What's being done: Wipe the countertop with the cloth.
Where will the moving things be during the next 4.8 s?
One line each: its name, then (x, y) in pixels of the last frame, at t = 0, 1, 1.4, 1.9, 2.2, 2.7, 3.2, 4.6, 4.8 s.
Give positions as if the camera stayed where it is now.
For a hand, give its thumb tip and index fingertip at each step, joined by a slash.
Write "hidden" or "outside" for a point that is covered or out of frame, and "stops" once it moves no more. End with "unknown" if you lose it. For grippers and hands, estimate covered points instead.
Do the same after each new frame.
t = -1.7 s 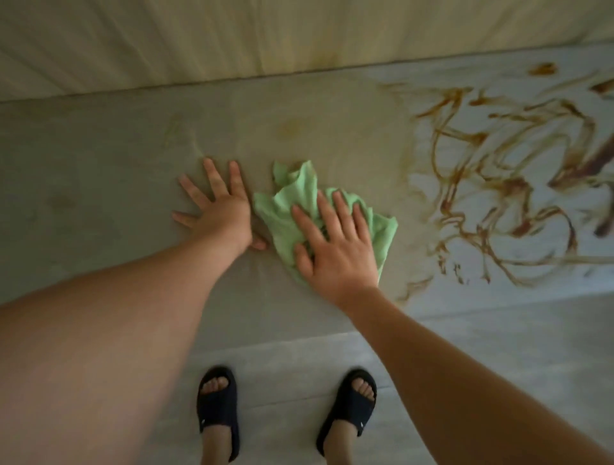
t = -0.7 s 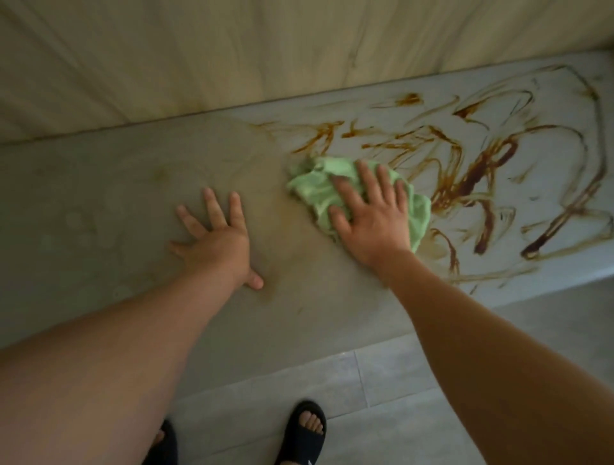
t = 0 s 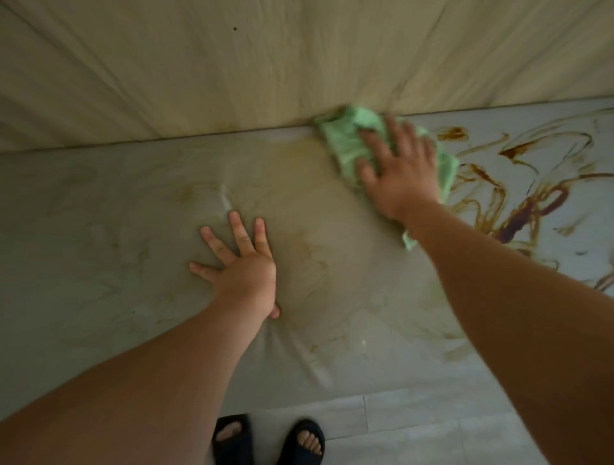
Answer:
green cloth: (376, 153) (336, 290) (515, 282) (550, 261) (468, 206) (494, 153) (566, 141) outside (595, 259)
left hand: (281, 313)/(252, 218) (269, 300)/(257, 228) (413, 285)/(406, 229) (438, 282)/(434, 219) (420, 263)/(389, 211) (461, 266)/(420, 188) (494, 259)/(483, 179) (518, 239)/(488, 201) (466, 292)/(452, 283)
right hand: (363, 161)/(369, 129) (314, 323)/(318, 278) (502, 309)/(500, 271) (516, 278)/(525, 241) (461, 233)/(449, 198) (474, 172)/(470, 137) (559, 151)/(553, 120) (613, 276)/outside (550, 264)/(578, 235)

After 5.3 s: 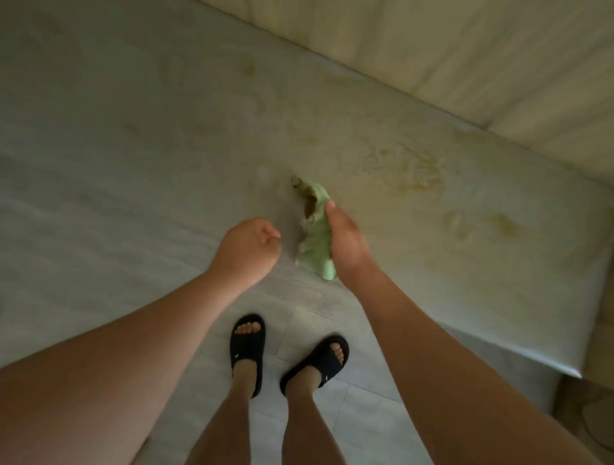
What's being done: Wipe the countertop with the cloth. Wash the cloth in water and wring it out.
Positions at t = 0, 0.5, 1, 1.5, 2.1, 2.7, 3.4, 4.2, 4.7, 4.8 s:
green cloth: (315, 230) (88, 304) hidden hidden hidden outside outside outside outside outside
left hand: (269, 235)/(279, 238) (15, 311)/(18, 297) unknown
right hand: (326, 204)/(310, 210) (87, 215)/(70, 252) unknown

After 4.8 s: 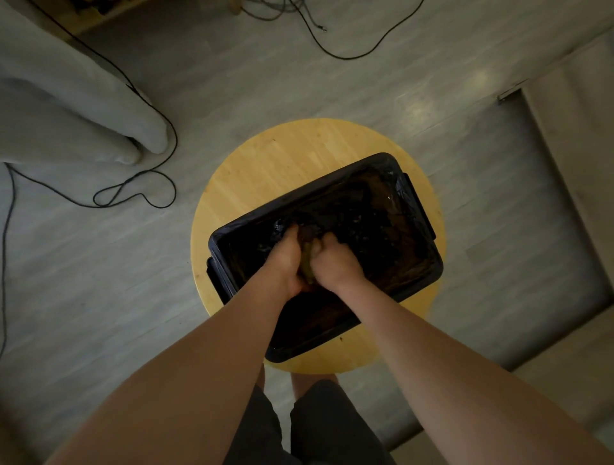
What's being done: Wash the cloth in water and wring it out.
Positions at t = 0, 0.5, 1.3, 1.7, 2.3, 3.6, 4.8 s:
green cloth: (307, 256) (316, 256) (306, 236) (315, 249) hidden (316, 241) (315, 242)
left hand: (304, 224)/(327, 239) (309, 245)/(324, 238) (310, 232)/(315, 236) (289, 225)/(290, 244) (314, 226)/(327, 234) (286, 224)/(292, 227) (298, 232)/(302, 244)
right hand: (318, 238)/(320, 242) (321, 221)/(330, 236) (314, 224)/(314, 256) (343, 224)/(355, 222) (311, 224)/(317, 260) (345, 213)/(359, 205) (339, 228)/(348, 228)

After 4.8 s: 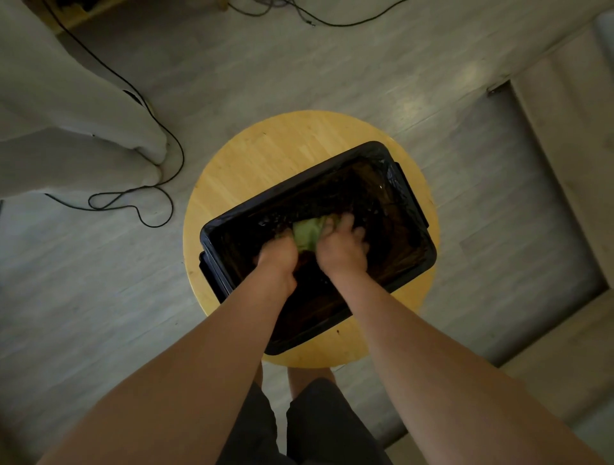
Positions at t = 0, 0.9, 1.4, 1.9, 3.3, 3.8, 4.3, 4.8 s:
green cloth: (308, 234) (312, 241) (290, 236) (307, 242) (314, 244) (316, 254) (330, 244) (328, 244)
left hand: (290, 225)/(295, 237) (306, 239)/(292, 236) (307, 226)/(326, 231) (303, 221)/(300, 223) (324, 195)/(336, 240) (336, 261)/(333, 266) (320, 242)/(319, 234) (319, 256)/(317, 247)
right hand: (331, 220)/(340, 219) (345, 211)/(360, 217) (301, 223)/(304, 251) (316, 222)/(311, 234) (344, 236)/(328, 196) (335, 257)/(322, 206) (336, 245)/(342, 245) (330, 259)/(332, 244)

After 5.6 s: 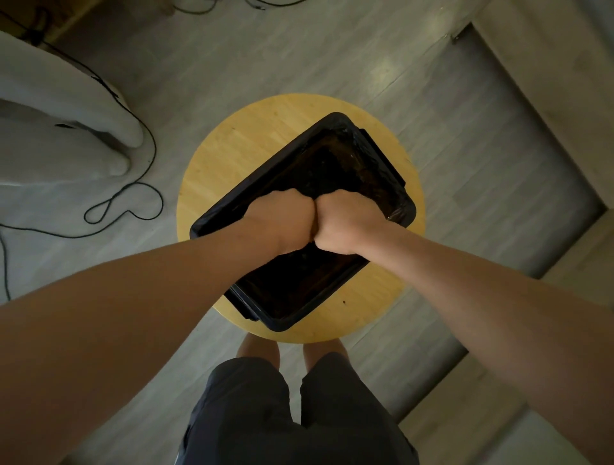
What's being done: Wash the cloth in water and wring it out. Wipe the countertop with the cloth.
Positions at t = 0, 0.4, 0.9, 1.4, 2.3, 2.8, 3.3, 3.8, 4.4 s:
green cloth: (314, 218) (315, 217) (319, 233) (324, 228) (332, 219) outside outside outside outside
left hand: (299, 218)/(297, 227) (314, 242)/(305, 239) (318, 268)/(302, 254) (300, 215)/(296, 222) (333, 251)/(288, 188) outside outside outside outside
right hand: (327, 226)/(325, 233) (321, 235)/(315, 206) (336, 226)/(343, 231) (336, 234)/(334, 244) (357, 251)/(357, 204) outside outside outside outside

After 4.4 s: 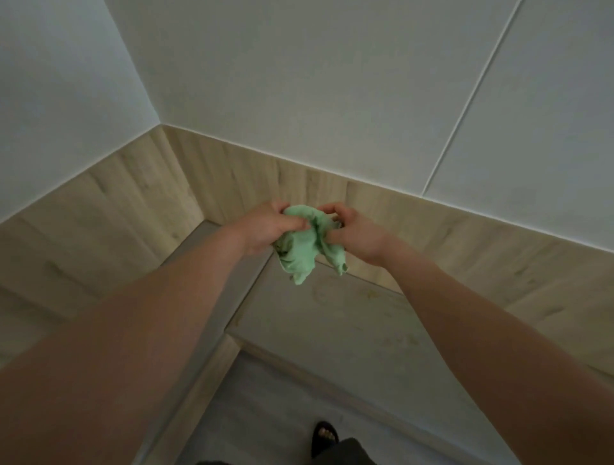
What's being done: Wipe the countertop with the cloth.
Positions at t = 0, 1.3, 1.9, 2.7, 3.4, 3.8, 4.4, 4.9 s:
green cloth: (307, 240) (242, 277) (257, 335) (257, 321) (277, 282) (288, 263) (320, 275) (314, 279)
left hand: (309, 225)/(307, 222) (211, 256)/(212, 262) (243, 327)/(239, 325) (257, 317)/(250, 300) (278, 278)/(273, 263) (286, 258)/(284, 248) (316, 272)/(318, 261) (312, 278)/(315, 266)
right hand: (326, 237)/(317, 217) (281, 279)/(268, 270) (270, 334)/(271, 327) (258, 330)/(265, 315) (275, 290)/(283, 275) (285, 266)/(291, 254) (319, 277)/(328, 267) (312, 284)/(323, 273)

